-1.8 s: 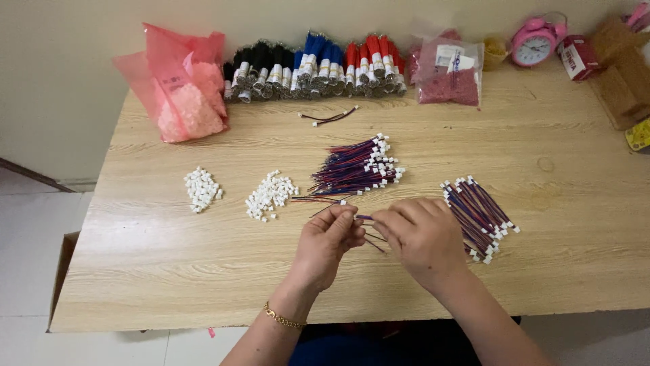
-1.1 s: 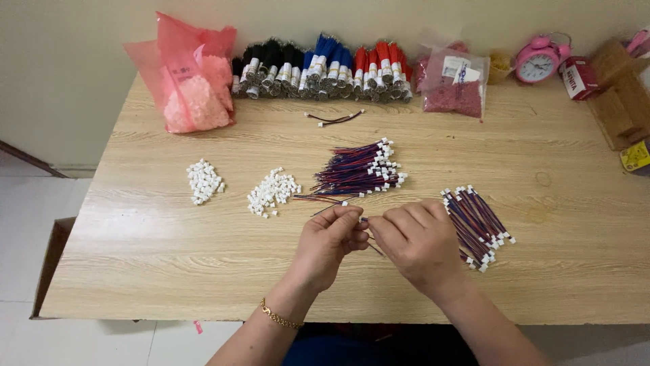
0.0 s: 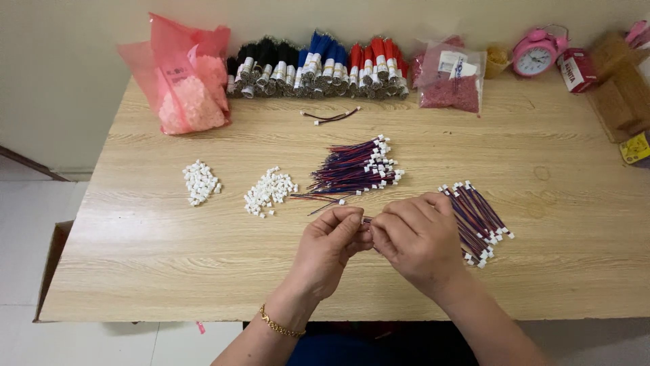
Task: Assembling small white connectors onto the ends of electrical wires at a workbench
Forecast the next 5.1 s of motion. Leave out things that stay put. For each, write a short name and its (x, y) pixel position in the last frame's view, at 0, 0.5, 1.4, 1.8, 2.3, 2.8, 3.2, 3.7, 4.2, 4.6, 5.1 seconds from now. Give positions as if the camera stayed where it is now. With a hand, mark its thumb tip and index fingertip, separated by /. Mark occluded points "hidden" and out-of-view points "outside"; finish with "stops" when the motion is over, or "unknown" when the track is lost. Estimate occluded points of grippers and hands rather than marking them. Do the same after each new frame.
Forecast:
red, blue and black wire set with white plug: (370, 219) (379, 221) (372, 209) (392, 216) (435, 230) (440, 234) stops
red, blue and black wire set with white plug: (372, 245) (372, 245) (341, 225) (385, 233) (390, 230) (368, 235) (379, 229) (372, 234) (359, 235) stops
small white connector: (363, 219) (360, 219) (340, 201) hidden hidden hidden hidden hidden hidden hidden hidden
left hand: (356, 215)/(361, 212) (354, 218)/(358, 213) (318, 225)/(319, 209) (390, 240)/(390, 225) (348, 230)/(350, 239) (364, 237)/(363, 247) (350, 222)/(354, 214) (358, 225)/(361, 229) (352, 232)/(353, 235) (273, 215)/(271, 212) (321, 217)/(326, 214)
right hand: (373, 218)/(378, 225) (389, 232)/(385, 222) (394, 215)/(395, 209) (387, 234)/(393, 227) (425, 232)/(426, 225) (372, 239)/(371, 234) (384, 232)/(380, 238) (378, 233)/(374, 241) (370, 237)/(368, 239) (360, 233)/(360, 238) (360, 236)/(362, 245)

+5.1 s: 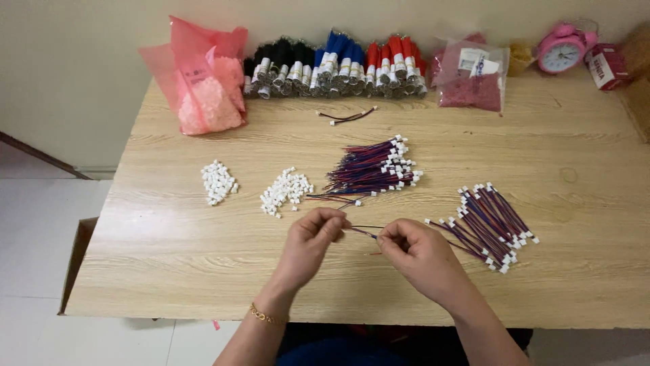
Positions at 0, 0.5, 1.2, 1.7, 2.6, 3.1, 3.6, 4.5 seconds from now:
red, blue and black wire set with white plug: (364, 227) (364, 227) (364, 227) (364, 227) (364, 227) (364, 227) (364, 227) (362, 213)
left hand: (340, 221)/(345, 218) (370, 232)/(379, 235) (374, 236)/(379, 238) (372, 234)/(376, 240) (372, 230)/(376, 220) (373, 229)/(376, 220) (377, 232)/(377, 225) (344, 227)/(345, 223)
right hand: (382, 240)/(384, 250) (395, 246)/(399, 257) (393, 246)/(398, 257) (388, 247)/(388, 251) (393, 245)/(397, 250) (396, 246)/(400, 249) (389, 244)/(391, 250) (411, 237)/(417, 233)

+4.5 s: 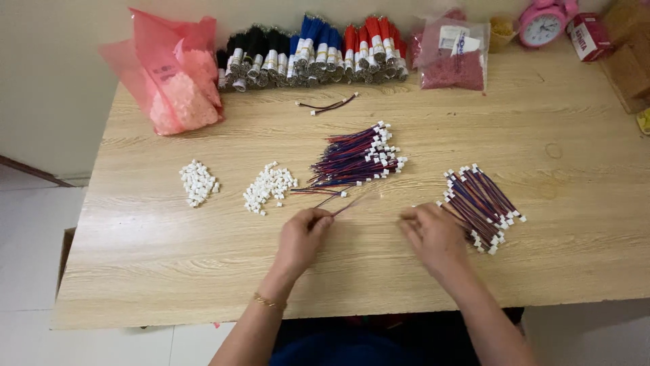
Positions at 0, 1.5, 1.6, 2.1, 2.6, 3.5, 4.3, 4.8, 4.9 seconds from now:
red, blue and black wire set with white plug: (347, 206) (372, 235) (373, 236) (364, 235) (364, 239) (361, 234) (351, 239) (364, 246) (366, 248)
left hand: (331, 221)/(331, 217) (337, 234)/(337, 246) (341, 235)/(338, 249) (342, 224)/(343, 209) (357, 230)/(358, 231) (352, 228)/(354, 227) (284, 203)/(277, 209) (336, 219)/(342, 214) (339, 219)/(348, 214)
right hand: (399, 227)/(404, 222) (409, 229)/(410, 223) (397, 235)/(401, 198) (370, 234)/(371, 239) (369, 238)/(369, 245) (364, 233)/(363, 230) (359, 235)/(359, 240) (370, 242)/(370, 244) (371, 242)/(372, 246)

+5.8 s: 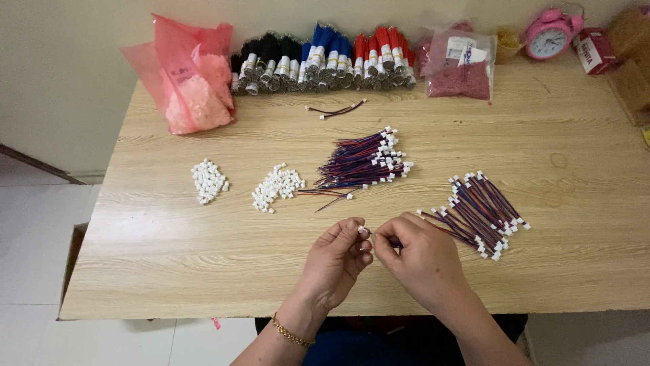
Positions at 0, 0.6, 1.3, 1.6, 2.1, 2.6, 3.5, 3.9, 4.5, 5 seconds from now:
red, blue and black wire set with white plug: (380, 237) (381, 237) (375, 240) (373, 242) (372, 238) (375, 228) (381, 237) (384, 237) (383, 239) (436, 231)
left hand: (354, 224)/(360, 223) (357, 227)/(364, 227) (360, 232)/(362, 230) (360, 235)/(363, 236) (360, 229)/(365, 229) (356, 223)/(364, 226) (361, 230)/(368, 231) (365, 232)/(371, 233) (369, 233)/(373, 234) (348, 202)/(348, 198)
right hand: (379, 239)/(383, 241) (382, 239)/(385, 244) (377, 239)/(379, 246) (375, 241)/(379, 249) (374, 237)/(375, 239) (374, 236)/(375, 237) (387, 237)/(387, 245) (383, 238)/(386, 245) (381, 236)/(384, 243) (418, 233)/(422, 228)

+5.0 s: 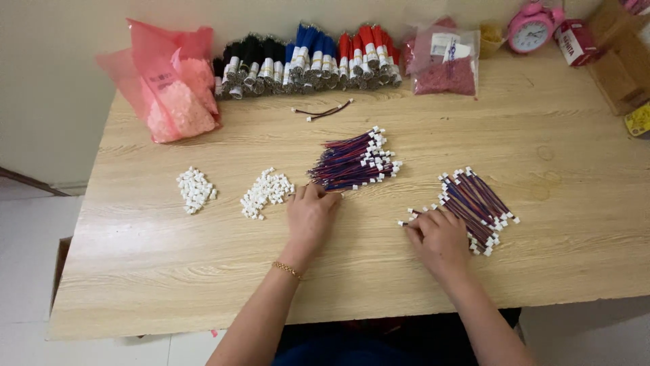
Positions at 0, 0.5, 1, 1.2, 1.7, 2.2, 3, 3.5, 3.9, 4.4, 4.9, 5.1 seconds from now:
red, blue and black wire set with white plug: (425, 228) (441, 227) hidden hidden hidden hidden hidden hidden hidden hidden hidden hidden
red, blue and black wire set with white plug: (321, 193) (337, 202) (364, 217) (374, 222) (392, 228) (378, 237) (376, 234) (365, 240) (366, 237) (366, 242) (379, 246) (376, 244)
left hand: (338, 203)/(337, 198) (347, 197)/(345, 191) (361, 212)/(373, 205) (366, 224)/(374, 222) (356, 233)/(358, 235) (354, 229)/(361, 215) (361, 232)/(362, 235) (357, 234)/(358, 237) (263, 223)/(261, 213) (310, 224)/(313, 218) (350, 230)/(352, 227) (350, 234)/(353, 230)
right hand: (408, 230)/(412, 225) (366, 213)/(365, 205) (369, 210)/(364, 201) (384, 213)/(382, 205) (422, 207)/(429, 190) (379, 236)/(380, 243) (378, 234)/(382, 244) (375, 238)/(372, 235) (367, 236)/(366, 237) (363, 242)/(364, 247) (376, 247)/(376, 251) (375, 246)/(376, 251)

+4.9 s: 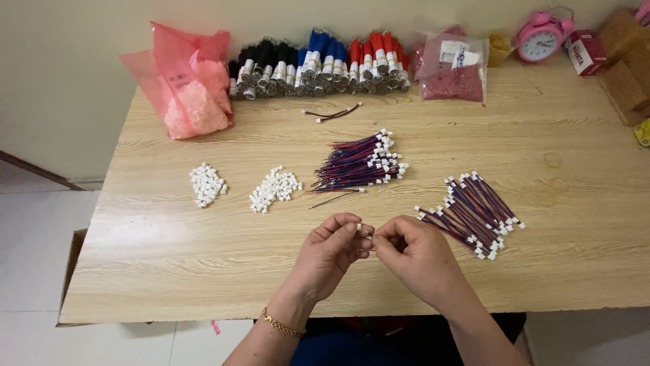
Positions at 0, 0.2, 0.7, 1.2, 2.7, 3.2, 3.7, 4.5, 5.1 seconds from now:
red, blue and black wire set with white plug: (382, 240) (379, 238) (375, 239) (375, 241) (370, 241) (369, 240) (371, 241) (371, 225) (378, 229)
left hand: (355, 226)/(357, 223) (354, 231)/(358, 227) (352, 232)/(355, 229) (354, 236)/(357, 231) (355, 236)/(358, 228) (358, 237)/(362, 233) (363, 237)/(366, 238) (354, 227)/(358, 219) (358, 228)/(364, 223)
right hand: (380, 243)/(379, 248) (378, 243)/(379, 248) (375, 244)/(378, 249) (377, 244)/(380, 249) (372, 240)/(375, 243) (374, 240)/(374, 247) (374, 237)/(378, 243) (367, 237)/(371, 232) (384, 229)/(384, 238)

